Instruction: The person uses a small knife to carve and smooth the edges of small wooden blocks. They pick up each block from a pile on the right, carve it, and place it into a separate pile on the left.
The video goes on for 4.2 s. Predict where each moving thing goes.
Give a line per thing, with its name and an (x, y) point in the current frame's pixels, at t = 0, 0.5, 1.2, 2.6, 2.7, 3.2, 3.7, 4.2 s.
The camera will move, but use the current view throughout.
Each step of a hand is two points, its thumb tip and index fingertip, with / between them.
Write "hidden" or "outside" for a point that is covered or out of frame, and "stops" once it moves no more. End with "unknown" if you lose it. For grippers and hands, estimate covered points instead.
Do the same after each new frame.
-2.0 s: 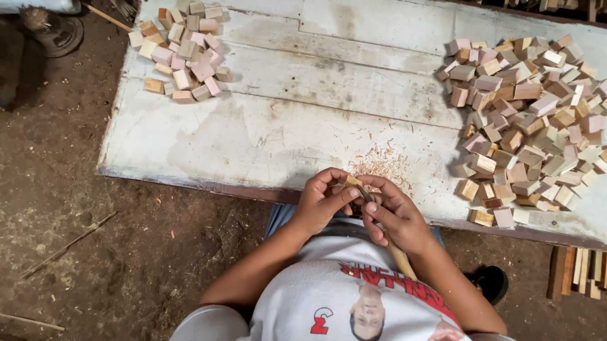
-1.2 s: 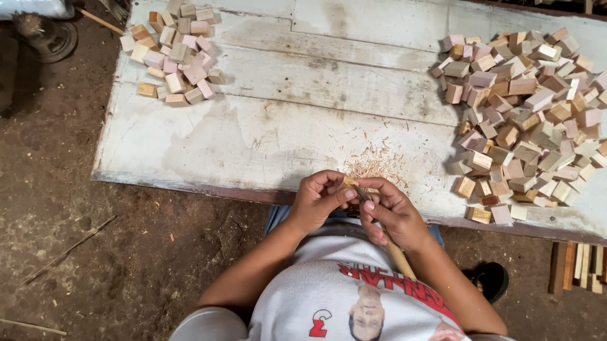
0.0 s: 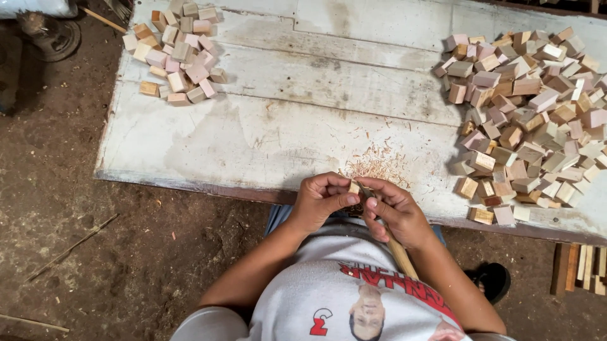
carving knife with long wooden handle: (393, 242) (396, 237) (392, 243) (393, 243) (394, 239) (387, 229) (303, 152) (324, 154)
small yellowish wooden block: (355, 188) (355, 188) (352, 181) (350, 189) (353, 198) (336, 179) (207, 102) (223, 97)
left hand: (356, 200)/(350, 183) (357, 192)/(357, 178) (355, 188)/(353, 177) (353, 199)/(351, 181) (356, 208)/(357, 188) (336, 185)/(337, 169) (221, 104)/(207, 100) (226, 104)/(187, 73)
right hand: (373, 200)/(360, 179) (378, 192)/(368, 172) (369, 203)/(359, 177) (370, 200)/(361, 182) (374, 195)/(365, 178) (364, 184)/(356, 161) (242, 93)/(245, 73) (270, 86)/(270, 60)

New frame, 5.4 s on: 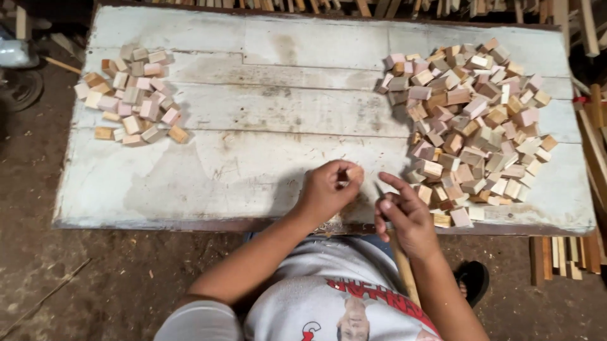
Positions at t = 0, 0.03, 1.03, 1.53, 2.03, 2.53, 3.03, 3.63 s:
carving knife with long wooden handle: (398, 252) (393, 253) (370, 253) (377, 248) (365, 261) (364, 261) (368, 259) (362, 259)
small pinkish-brown wooden block: (354, 174) (349, 179) (329, 203) (331, 204) (329, 200) (327, 200) stops
left hand: (358, 179)/(356, 167) (353, 187)/(350, 173) (332, 203)/(331, 192) (333, 210)/(332, 197) (328, 209)/(326, 191) (327, 204)/(328, 191) (328, 204)/(328, 193) (327, 210)/(324, 190)
right hand: (384, 204)/(382, 175) (376, 206)/(374, 176) (351, 210)/(343, 193) (359, 202)/(350, 187) (343, 223)/(333, 193) (340, 222)/(332, 192) (348, 217)/(338, 196) (338, 224)/(329, 195)

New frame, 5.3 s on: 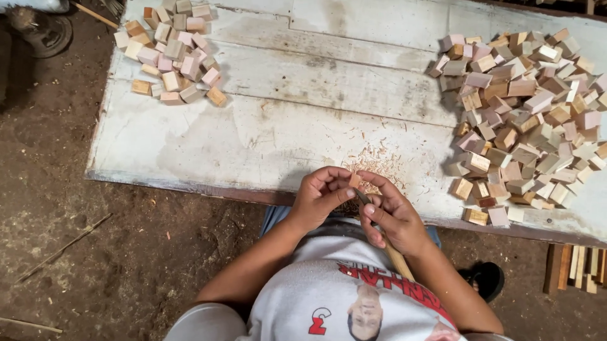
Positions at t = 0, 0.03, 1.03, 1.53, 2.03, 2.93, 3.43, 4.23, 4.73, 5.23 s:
carving knife with long wooden handle: (390, 246) (390, 246) (390, 249) (392, 246) (396, 240) (389, 250) (404, 237) (394, 240) (383, 246) (387, 244)
left hand: (354, 191)/(351, 174) (356, 192)/(352, 174) (354, 195)/(352, 175) (354, 196)/(353, 178) (349, 181)/(359, 168) (355, 201)/(348, 187) (346, 188)/(349, 175) (355, 191)/(346, 171) (351, 192)/(346, 177) (350, 195)/(347, 180)
right hand: (367, 207)/(360, 174) (367, 207)/(359, 175) (365, 208)/(358, 178) (369, 203)/(360, 180) (380, 197)/(370, 171) (366, 207)/(355, 183) (390, 188)/(380, 165) (374, 200)/(365, 175) (357, 207)/(352, 176) (368, 200)/(358, 180)

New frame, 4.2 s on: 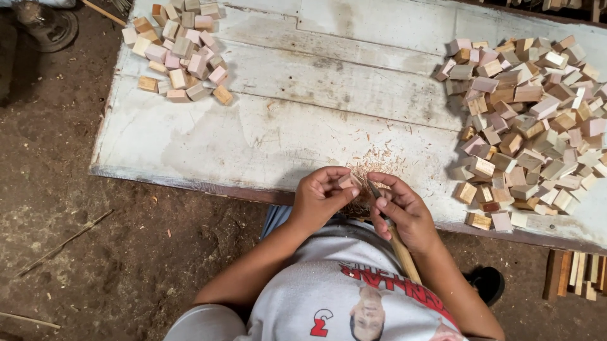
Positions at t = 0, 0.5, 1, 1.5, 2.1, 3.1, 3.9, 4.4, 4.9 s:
carving knife with long wooden handle: (396, 242) (385, 248) (389, 246) (398, 246) (392, 251) (392, 250) (391, 245) (391, 246) (399, 245)
small pinkish-brown wooden block: (347, 182) (350, 186) (349, 186) (355, 189) (352, 186) (353, 186) (354, 178) (355, 181) (360, 189)
left hand: (357, 193)/(349, 172) (354, 193)/(349, 178) (353, 196)/(350, 182) (359, 197)/(357, 178) (355, 194)/(350, 183) (355, 196)/(351, 180) (356, 192)/(351, 172) (357, 192)/(354, 175) (361, 198)/(360, 180)
right hand: (376, 202)/(368, 176) (360, 208)/(355, 177) (370, 202)/(360, 181) (379, 206)/(371, 177) (371, 209)/(362, 185) (370, 209)/(360, 182) (372, 202)/(363, 179) (366, 204)/(358, 174) (379, 197)/(370, 176)

